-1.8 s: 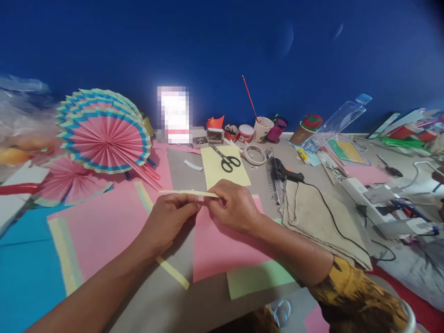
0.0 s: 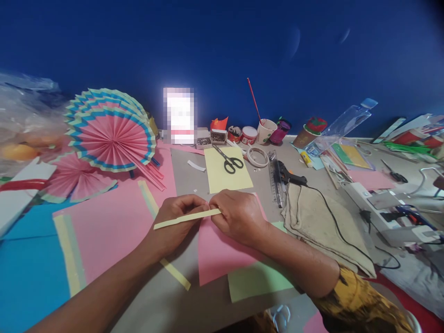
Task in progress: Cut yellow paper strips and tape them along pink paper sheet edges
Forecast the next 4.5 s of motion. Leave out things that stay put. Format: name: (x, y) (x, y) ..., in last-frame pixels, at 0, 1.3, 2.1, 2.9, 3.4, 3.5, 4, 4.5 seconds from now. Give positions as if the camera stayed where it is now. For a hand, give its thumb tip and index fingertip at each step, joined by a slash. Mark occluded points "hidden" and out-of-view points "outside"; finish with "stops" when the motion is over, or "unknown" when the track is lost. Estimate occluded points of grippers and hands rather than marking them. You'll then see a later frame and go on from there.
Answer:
pink paper sheet: (229, 244) (235, 240) (225, 241) (220, 243) stops
yellow paper strip: (187, 217) (223, 191) (314, 126) hidden hidden hidden (215, 190) (210, 201)
white tape backing strip: hidden (230, 193) hidden (271, 159) (271, 159) (271, 159) hidden hidden
left hand: (215, 209)/(209, 215) (206, 204)/(202, 216) (198, 205)/(191, 215) (198, 206)/(187, 197) (209, 237)/(210, 244) (207, 237)/(208, 246) (198, 195)/(197, 209) (194, 202)/(185, 212)
right hand: (210, 208)/(216, 213) (239, 186)/(239, 191) (307, 142)/(299, 150) (238, 213)/(241, 219) (237, 215)/(243, 221) (245, 203)/(246, 213) (235, 185)/(243, 199) (233, 197)/(238, 207)

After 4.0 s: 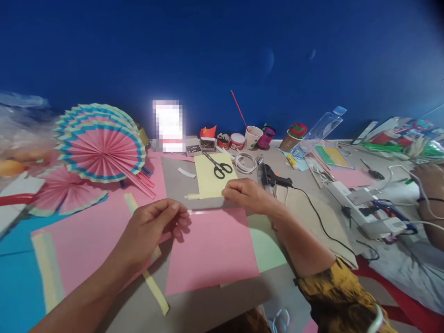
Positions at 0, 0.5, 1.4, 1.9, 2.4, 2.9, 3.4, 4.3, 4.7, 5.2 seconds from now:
yellow paper strip: (204, 195) (199, 206) (210, 206) (207, 210) (211, 219) (211, 212) stops
left hand: (186, 201)/(186, 215) (183, 208)/(175, 218) (180, 205)/(177, 206) (181, 207)/(179, 210) (184, 214)/(182, 215) (184, 210)/(179, 220) (182, 209)/(176, 223) (180, 212)/(180, 222) stops
right hand: (222, 189)/(230, 203) (221, 201)/(226, 210) (240, 204)/(240, 206) (230, 213)/(223, 200) (244, 223)/(243, 226) (243, 211)/(246, 217) (246, 209)/(248, 215) (247, 211)/(251, 216) stops

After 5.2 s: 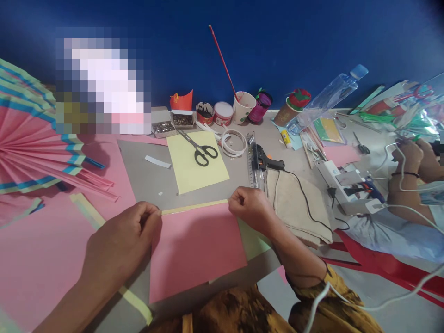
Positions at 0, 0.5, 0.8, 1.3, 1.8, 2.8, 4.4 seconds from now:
yellow paper strip: (195, 206) (196, 207) (195, 207) (196, 207) (196, 203) (206, 203) hidden
left hand: (154, 216)/(154, 228) (153, 215)/(155, 225) (154, 215)/(155, 226) (156, 216)/(155, 225) (145, 211)/(148, 212) (198, 229)/(198, 209) unknown
right hand: (235, 202)/(241, 207) (234, 203)/(239, 208) (234, 203)/(239, 207) (234, 203)/(236, 204) (237, 200)/(237, 202) (202, 243)/(212, 204) (244, 204)/(239, 195)

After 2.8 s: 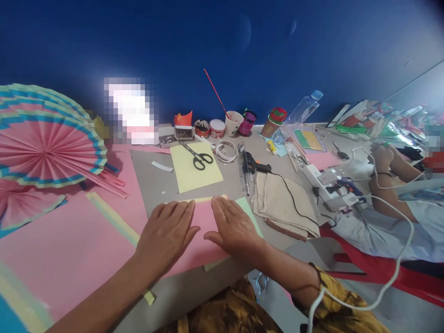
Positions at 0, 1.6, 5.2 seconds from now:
pink paper sheet: (201, 236) hidden (168, 206)
yellow paper strip: (203, 200) hidden (170, 166)
right hand: (199, 237)/(208, 201) (236, 200)/(231, 192) (210, 173)/(215, 183)

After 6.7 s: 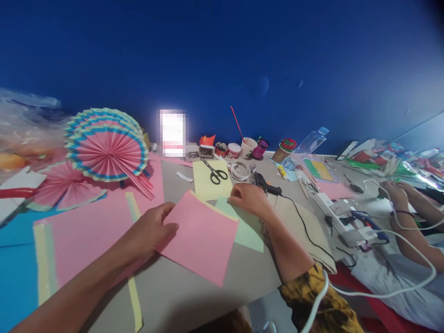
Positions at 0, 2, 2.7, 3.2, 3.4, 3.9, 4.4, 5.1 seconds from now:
pink paper sheet: (199, 238) (216, 267) stops
light green paper sheet: (245, 228) (202, 252) (193, 233) (192, 227) (192, 230) (186, 229) (181, 224) (186, 240)
left hand: (180, 225)/(185, 214) (193, 213)/(189, 224) (182, 206)/(181, 209) (177, 203)/(178, 198) (171, 201)/(173, 201) (172, 203)/(165, 207) (164, 201)/(162, 204) (181, 213)/(179, 217)
right hand: (231, 200)/(233, 199) (204, 213)/(205, 219) (209, 208)/(210, 205) (214, 199)/(216, 193) (219, 198)/(221, 195) (220, 203)/(221, 202) (225, 198)/(223, 201) (199, 214)/(201, 223)

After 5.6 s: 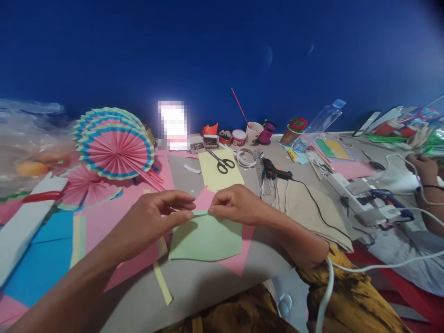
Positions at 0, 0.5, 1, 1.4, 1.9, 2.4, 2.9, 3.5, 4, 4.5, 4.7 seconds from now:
light green paper sheet: (206, 237) (204, 243) (206, 239) (207, 240) (209, 237) (208, 245) (209, 248) (204, 246) (202, 251) (197, 245) (199, 244)
left hand: (197, 211)/(196, 204) (201, 217)/(201, 214) (198, 220)/(199, 216) (197, 222)/(202, 218) (184, 221)/(194, 213) (205, 229)/(209, 228) (207, 226)/(204, 234) (205, 224)/(200, 230) (209, 225)/(202, 235) (200, 224)/(193, 231) (201, 219)/(196, 230)
right hand: (209, 210)/(215, 218) (209, 213)/(215, 220) (210, 213)/(214, 220) (211, 214)/(214, 220) (213, 211)/(218, 219) (211, 217)/(214, 222) (210, 220)/(215, 226) (211, 212)/(217, 220) (214, 218)/(219, 224) (228, 189)/(233, 198) (216, 210)/(218, 213)

